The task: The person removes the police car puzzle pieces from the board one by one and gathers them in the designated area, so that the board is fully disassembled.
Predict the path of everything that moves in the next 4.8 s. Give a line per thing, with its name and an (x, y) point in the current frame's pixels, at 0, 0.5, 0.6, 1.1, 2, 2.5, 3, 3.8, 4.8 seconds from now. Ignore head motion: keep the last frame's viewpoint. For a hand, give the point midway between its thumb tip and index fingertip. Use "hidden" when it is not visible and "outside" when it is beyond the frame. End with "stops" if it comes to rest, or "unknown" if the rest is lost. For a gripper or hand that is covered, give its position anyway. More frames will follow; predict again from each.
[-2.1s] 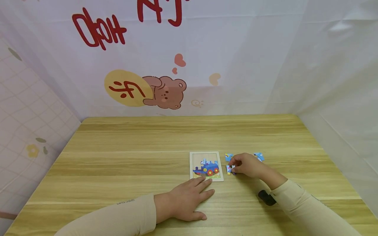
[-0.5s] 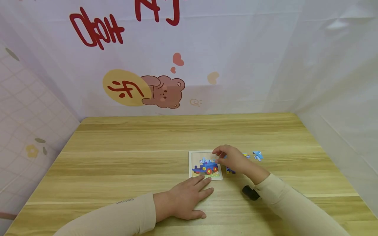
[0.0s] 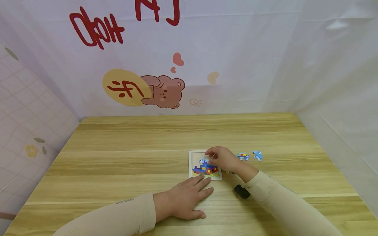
blue puzzle piece with cartoon eye: (204, 165) (203, 164) (203, 164) (203, 164) (203, 163) (206, 159) (226, 153) (242, 163) (246, 169)
right hand: (207, 160) (205, 163) (204, 163) (204, 161) (204, 160) (207, 156) (226, 149) (243, 159) (247, 167)

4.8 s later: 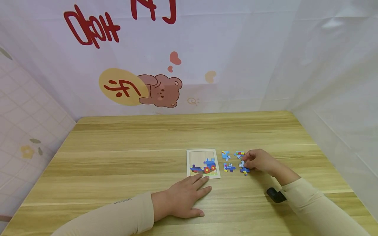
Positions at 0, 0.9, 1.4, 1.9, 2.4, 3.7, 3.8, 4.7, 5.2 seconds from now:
right hand: (244, 166) (244, 167) (244, 166) (242, 160) (225, 155) (209, 163) stops

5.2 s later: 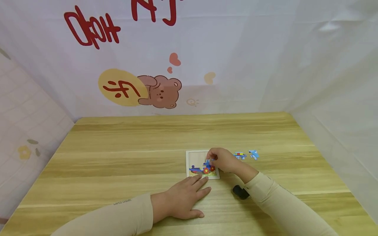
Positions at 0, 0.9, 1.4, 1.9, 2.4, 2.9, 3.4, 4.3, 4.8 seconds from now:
plain blue puzzle piece: (209, 164) (209, 164) (215, 156) (233, 154) (247, 158) (256, 165) (258, 169) stops
right hand: (209, 163) (209, 162) (216, 154) (233, 150) (246, 155) (256, 163) (257, 167) stops

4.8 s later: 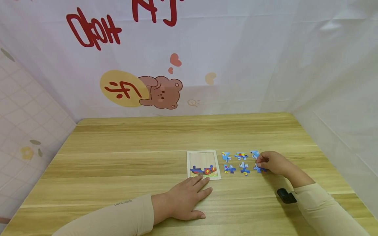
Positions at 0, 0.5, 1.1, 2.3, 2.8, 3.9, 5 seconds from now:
blue and yellow corner puzzle piece: (195, 172) (195, 172) (195, 172) (195, 172) (195, 172) (194, 172) (207, 163)
right hand: (259, 167) (256, 160) (231, 153) (198, 169) (195, 169) (196, 170) (209, 161)

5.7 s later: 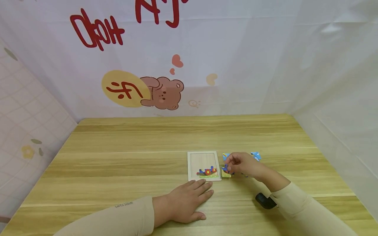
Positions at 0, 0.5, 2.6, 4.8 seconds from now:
blue and yellow corner puzzle piece: (226, 171) (231, 181) (232, 185) (233, 185)
right hand: (227, 169) (232, 178) (232, 180) (203, 173)

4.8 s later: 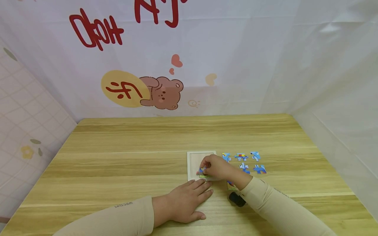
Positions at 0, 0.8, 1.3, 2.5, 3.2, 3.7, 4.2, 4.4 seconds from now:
puzzle piece with red wheel and green edge: (203, 174) (208, 169) (225, 167) (245, 180) (249, 185) stops
right hand: (203, 173) (209, 167) (225, 166) (245, 179) (249, 184) stops

